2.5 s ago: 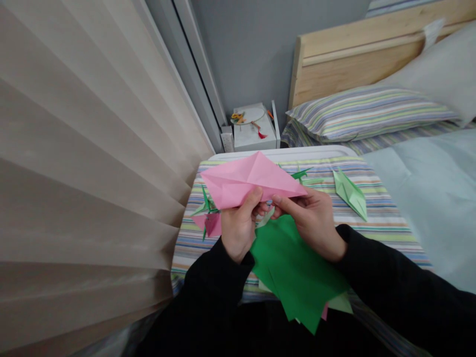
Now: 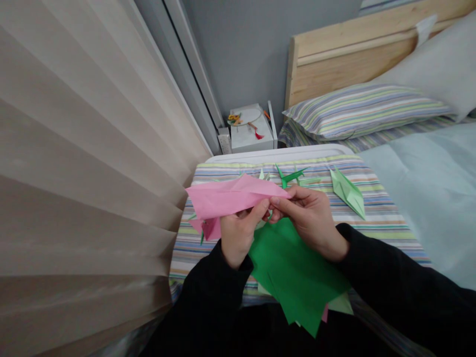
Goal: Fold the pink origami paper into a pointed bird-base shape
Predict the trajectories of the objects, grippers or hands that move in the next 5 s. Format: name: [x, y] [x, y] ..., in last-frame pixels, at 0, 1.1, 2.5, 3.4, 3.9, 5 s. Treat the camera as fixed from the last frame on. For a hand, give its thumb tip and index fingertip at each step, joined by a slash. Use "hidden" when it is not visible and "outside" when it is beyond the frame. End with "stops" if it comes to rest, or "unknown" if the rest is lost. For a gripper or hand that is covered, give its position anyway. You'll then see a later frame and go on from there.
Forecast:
creased pink origami paper: [234, 196] [220, 203] [214, 208] stops
right hand: [269, 198]/[275, 208] [270, 205]/[280, 188] [275, 203]/[274, 206] [276, 200]/[282, 203] [278, 204]/[275, 207] [275, 203]/[276, 206]

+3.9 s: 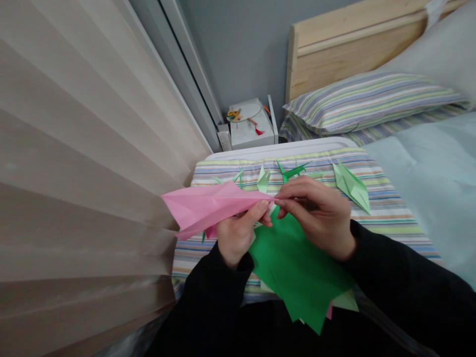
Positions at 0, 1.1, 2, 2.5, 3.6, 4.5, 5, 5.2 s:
creased pink origami paper: [213, 206] [213, 206] [218, 192] [216, 197] [236, 189] [247, 171] [244, 167] [246, 167]
left hand: [268, 197]/[266, 214] [270, 202]/[272, 213] [261, 192]/[261, 199] [259, 193]/[262, 202] [265, 195]/[268, 206] [269, 197]/[266, 199] [263, 192]/[256, 199] [261, 191]/[252, 198]
right hand: [279, 202]/[275, 205] [276, 200]/[276, 203] [272, 197]/[278, 202] [271, 193]/[272, 189] [269, 200]/[280, 183] [269, 200]/[281, 180] stops

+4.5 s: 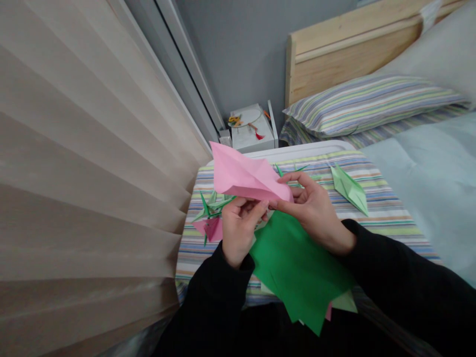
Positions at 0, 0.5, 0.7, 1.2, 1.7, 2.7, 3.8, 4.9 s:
creased pink origami paper: [246, 177] [243, 173] [246, 173] [245, 175] [249, 169] [262, 179] [309, 172] [279, 182]
left hand: [268, 201]/[266, 202] [262, 196]/[256, 203] [260, 195]/[251, 201] [261, 195]/[261, 202] [249, 191]/[251, 189] [260, 194]/[261, 194] [275, 200]/[276, 215] [259, 200]/[259, 192]
right hand: [267, 203]/[279, 184] [265, 204]/[281, 183] [266, 203]/[281, 182] [274, 194]/[280, 193] [272, 196]/[283, 185] [287, 197]/[291, 184] unknown

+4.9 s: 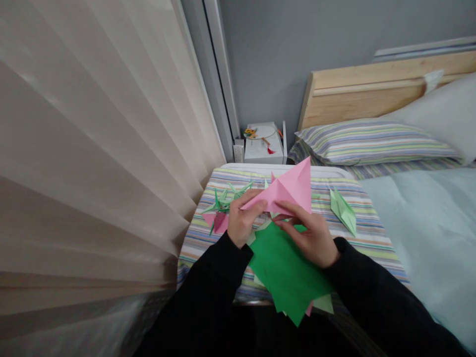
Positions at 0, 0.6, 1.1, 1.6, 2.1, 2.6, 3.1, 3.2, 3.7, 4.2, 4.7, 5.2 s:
creased pink origami paper: [286, 190] [278, 194] [267, 200] [264, 198] [266, 194] [275, 197] [264, 174] [271, 179] [289, 191] [289, 179] [287, 178] [277, 174]
left hand: [268, 201]/[268, 196] [266, 198]/[267, 199] [259, 192]/[262, 212] unknown
right hand: [277, 223]/[274, 204] [278, 211]/[284, 210] [258, 216]/[266, 207] [268, 206]/[266, 203] [269, 204]/[268, 207] [281, 204]/[282, 210] [297, 182]/[297, 156] [289, 194]/[282, 164] [289, 204]/[279, 205] [287, 194]/[287, 196] [282, 189]/[288, 195] [273, 195]/[281, 188]

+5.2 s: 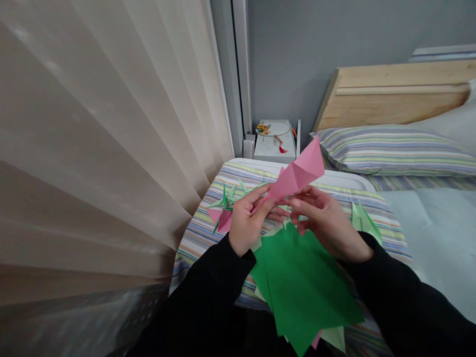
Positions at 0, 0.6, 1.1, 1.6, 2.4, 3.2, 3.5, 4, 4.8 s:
creased pink origami paper: [295, 177] [317, 187] [319, 188] [323, 189] [334, 196] [336, 208] [338, 212] [341, 211] [342, 203]
left hand: [281, 198]/[280, 184] [279, 205]/[281, 194] [281, 202]/[280, 194] [282, 200]/[279, 193] [278, 200]/[271, 196] [288, 205]/[275, 204] stops
right hand: [289, 200]/[297, 192] [285, 199]/[290, 204] [287, 199]/[291, 201] [288, 198]/[290, 204] [291, 196]/[294, 202] [285, 202]/[288, 204] [283, 205]/[290, 212] [287, 202]/[291, 206] [291, 199]/[293, 200]

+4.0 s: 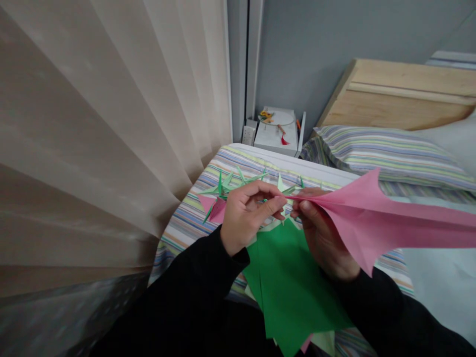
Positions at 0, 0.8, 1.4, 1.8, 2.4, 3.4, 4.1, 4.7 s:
creased pink origami paper: [364, 216] [367, 207] [361, 214] [357, 218] [356, 217] [354, 214] [304, 163] [293, 166]
left hand: [296, 200]/[282, 200] [286, 197]/[283, 196] [291, 199]/[278, 195] [299, 201]/[287, 202] [297, 203]/[289, 205] [291, 199]/[285, 199] [292, 193]/[288, 202] [292, 193]/[282, 203]
right hand: [296, 198]/[298, 203] [303, 195]/[302, 196] [295, 199]/[290, 205] [291, 200]/[288, 205] [294, 198]/[291, 208] [288, 197]/[287, 205] [286, 197]/[305, 198] [280, 202]/[289, 208]

